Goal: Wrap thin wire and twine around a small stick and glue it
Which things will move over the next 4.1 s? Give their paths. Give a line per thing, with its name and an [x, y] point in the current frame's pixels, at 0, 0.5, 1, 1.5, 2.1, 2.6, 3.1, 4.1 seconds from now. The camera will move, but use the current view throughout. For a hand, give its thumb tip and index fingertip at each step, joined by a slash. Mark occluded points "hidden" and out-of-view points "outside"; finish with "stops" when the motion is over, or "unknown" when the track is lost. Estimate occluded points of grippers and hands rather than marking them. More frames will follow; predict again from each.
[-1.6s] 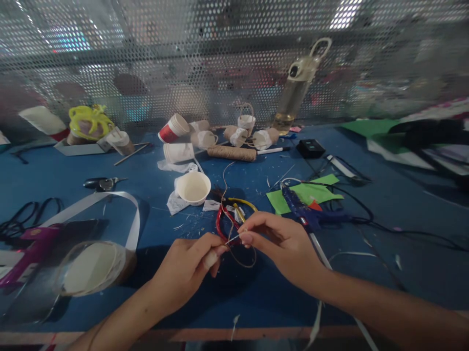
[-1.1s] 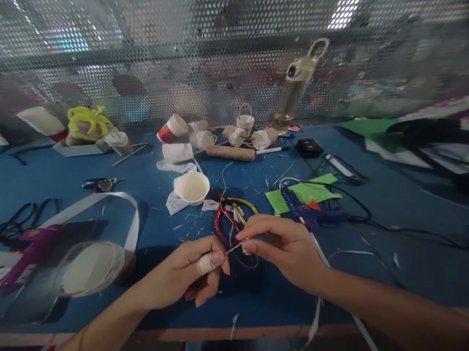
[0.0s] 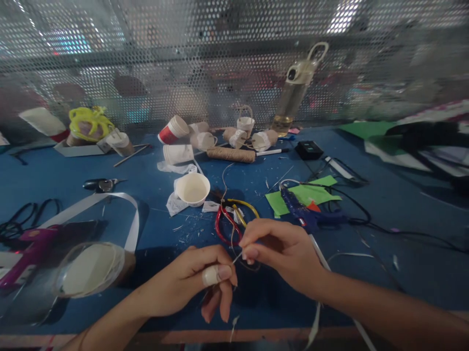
thin twine-wrapped wire stick: [237, 257] [234, 252] [235, 238] [237, 247] [238, 248] [236, 243] [237, 246] [240, 242]
left hand: [229, 266]/[228, 286] [226, 260]/[226, 281] [226, 250]/[226, 259] [228, 252]/[228, 266] [232, 261]/[231, 273] [228, 254]/[229, 273] [231, 266]/[235, 275] [225, 246]/[227, 266]
right hand: [243, 254]/[243, 251] [239, 248]/[240, 245] [242, 232]/[246, 234] [245, 240]/[244, 239] [244, 242]/[248, 242] [244, 238]/[244, 238] [245, 238]/[248, 239] [250, 233]/[251, 236]

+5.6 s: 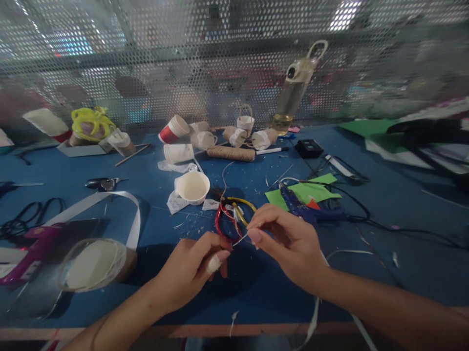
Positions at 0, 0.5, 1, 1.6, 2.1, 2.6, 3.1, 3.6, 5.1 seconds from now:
left hand: [226, 252]/[229, 253] [227, 254]/[227, 263] [231, 262]/[232, 266] [228, 255]/[230, 264] [226, 252]/[226, 263] [226, 251]/[227, 264] [232, 259]/[228, 266] [229, 254]/[229, 264] [236, 262]/[241, 276]
right hand: [249, 231]/[250, 234] [246, 233]/[247, 233] [245, 232]/[252, 234] [246, 228]/[249, 233] [244, 228]/[246, 234] [243, 230]/[244, 233] [245, 227]/[250, 234] stops

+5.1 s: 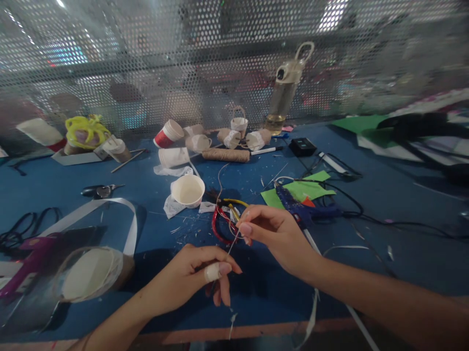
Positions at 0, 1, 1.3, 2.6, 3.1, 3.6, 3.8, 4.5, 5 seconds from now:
left hand: [232, 264]/[238, 277] [230, 259]/[239, 266] [227, 260]/[235, 277] [228, 262]/[239, 267] [222, 255]/[234, 277] [224, 254]/[236, 253] [222, 251]/[237, 261] [223, 251]/[231, 251] [220, 247]/[229, 260]
right hand: [238, 227]/[243, 229] [239, 226]/[245, 230] [240, 228]/[240, 230] [239, 233]/[246, 234] [239, 232]/[237, 235] [238, 231]/[244, 234] [240, 233]/[240, 236] [236, 231]/[240, 235] [236, 236]/[234, 236]

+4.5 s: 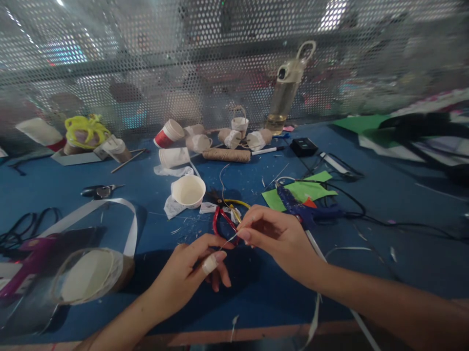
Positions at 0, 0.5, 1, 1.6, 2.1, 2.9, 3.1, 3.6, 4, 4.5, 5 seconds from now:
thin twine-wrapped wire stick: [231, 239] [232, 242] [233, 242] [233, 240] [231, 243] [231, 239] [231, 240] [231, 242] [232, 244] [231, 242] [232, 249]
left hand: [224, 253]/[232, 253] [221, 249]/[231, 262] [221, 255]/[229, 271] [226, 256]/[232, 263] [225, 254]/[229, 273] [223, 251]/[231, 266] [223, 250]/[231, 265] [226, 251]/[233, 261] [223, 254]/[231, 273] [224, 249]/[228, 262] [226, 257]/[231, 271]
right hand: [238, 233]/[241, 237] [238, 238]/[235, 238] [237, 241]/[234, 239] [238, 231]/[240, 236] [238, 235]/[238, 239] [239, 233]/[235, 236] [237, 233]/[236, 236] [236, 234]/[240, 239] [236, 240]/[235, 240] [234, 239]/[238, 240] [234, 245]/[241, 245]

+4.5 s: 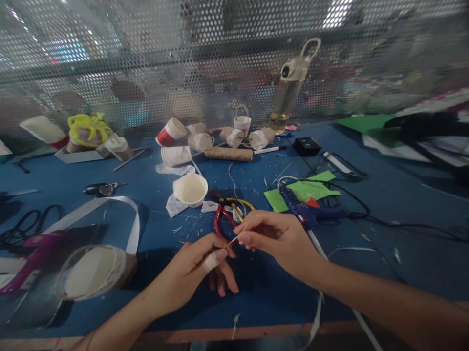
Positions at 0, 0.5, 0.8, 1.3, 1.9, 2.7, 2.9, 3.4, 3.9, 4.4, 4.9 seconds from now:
left hand: [226, 247]/[230, 261] [228, 255]/[234, 269] [228, 253]/[238, 263] [228, 254]/[239, 268] [224, 244]/[236, 257] [226, 248]/[228, 256] [226, 248]/[227, 259] [230, 254]/[235, 261] [228, 252]/[233, 268] [227, 248]/[234, 259] [230, 254]/[241, 260]

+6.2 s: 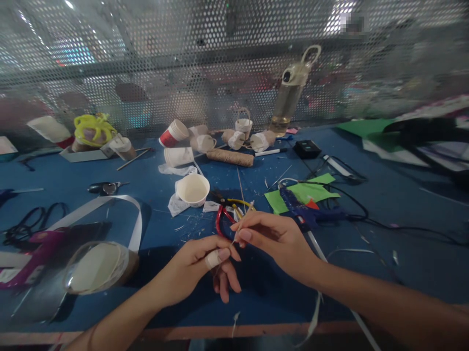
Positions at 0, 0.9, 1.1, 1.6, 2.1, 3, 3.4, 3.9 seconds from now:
left hand: [229, 247]/[235, 262] [227, 248]/[235, 256] [231, 250]/[235, 265] [218, 247]/[232, 242] [230, 248]/[237, 261] [228, 247]/[231, 257] [231, 251]/[232, 260] [225, 250]/[230, 259]

